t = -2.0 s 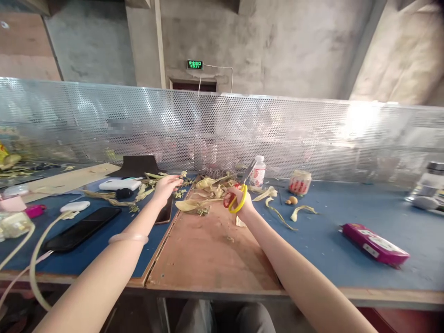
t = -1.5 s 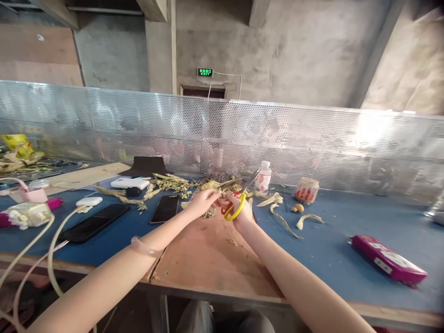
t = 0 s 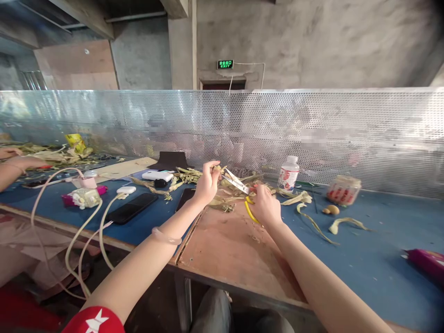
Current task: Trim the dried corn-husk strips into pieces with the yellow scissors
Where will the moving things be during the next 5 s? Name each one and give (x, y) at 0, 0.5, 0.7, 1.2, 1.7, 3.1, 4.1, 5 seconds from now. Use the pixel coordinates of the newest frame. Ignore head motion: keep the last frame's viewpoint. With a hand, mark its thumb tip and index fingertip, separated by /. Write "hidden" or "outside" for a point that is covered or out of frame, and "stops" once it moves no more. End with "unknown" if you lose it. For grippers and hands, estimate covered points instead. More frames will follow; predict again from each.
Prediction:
right hand: (250, 198)/(254, 191) (250, 199)/(252, 194) (250, 199)/(251, 194) (247, 201)/(251, 195) (244, 201)/(250, 197) (245, 201)/(249, 199) (243, 203)/(246, 205) (246, 197)/(250, 200)

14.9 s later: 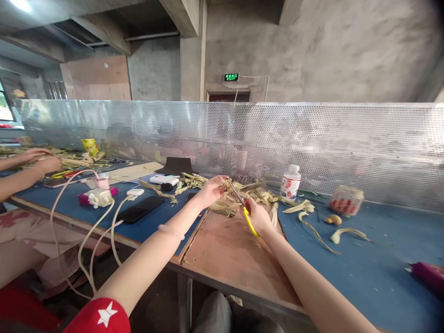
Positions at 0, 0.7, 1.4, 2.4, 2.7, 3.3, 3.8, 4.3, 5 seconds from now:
yellow and red scissors: (243, 206) (244, 206) (246, 204) (243, 204) (242, 204) (243, 203) (243, 204) (243, 204) (251, 200)
right hand: (242, 208)/(244, 207) (245, 210)/(246, 207) (246, 208)/(249, 205) (243, 209)/(247, 205) (244, 210)/(248, 205) (244, 208)/(249, 204) (250, 208)/(250, 205) (250, 207)/(250, 205) (253, 204)/(255, 204)

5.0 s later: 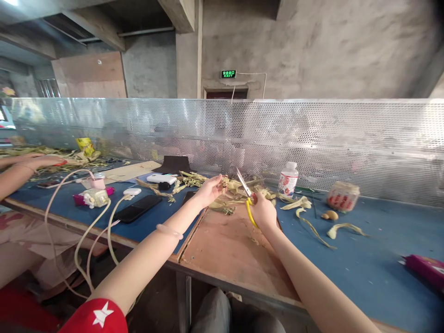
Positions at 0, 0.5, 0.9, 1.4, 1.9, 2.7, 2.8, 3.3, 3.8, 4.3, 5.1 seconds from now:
yellow and red scissors: (248, 197) (262, 193) (252, 196) (244, 199) (243, 199) (231, 206) (230, 206) (239, 197) (252, 197) (244, 199) (244, 200)
small dried corn-husk piece: (225, 182) (226, 180) (231, 186) (233, 187) (233, 187) (235, 192) (234, 193) (231, 188) (229, 184) (231, 182) (231, 178)
left hand: (221, 176)/(223, 178) (223, 178)/(227, 176) (228, 183)/(231, 182) (230, 184)/(231, 182) (230, 186)/(230, 183) (234, 193)/(234, 191) (235, 194)/(234, 192) (234, 194)/(234, 190) (228, 183)/(226, 181) stops
right hand: (250, 201)/(252, 201) (258, 194)/(261, 196) (250, 198)/(251, 197) (244, 204)/(244, 200) (242, 204)/(243, 201) (235, 209)/(236, 202) (235, 209)/(235, 202) (239, 203)/(242, 195) (246, 201)/(248, 203) (243, 203)/(244, 206) (242, 204)/(245, 207)

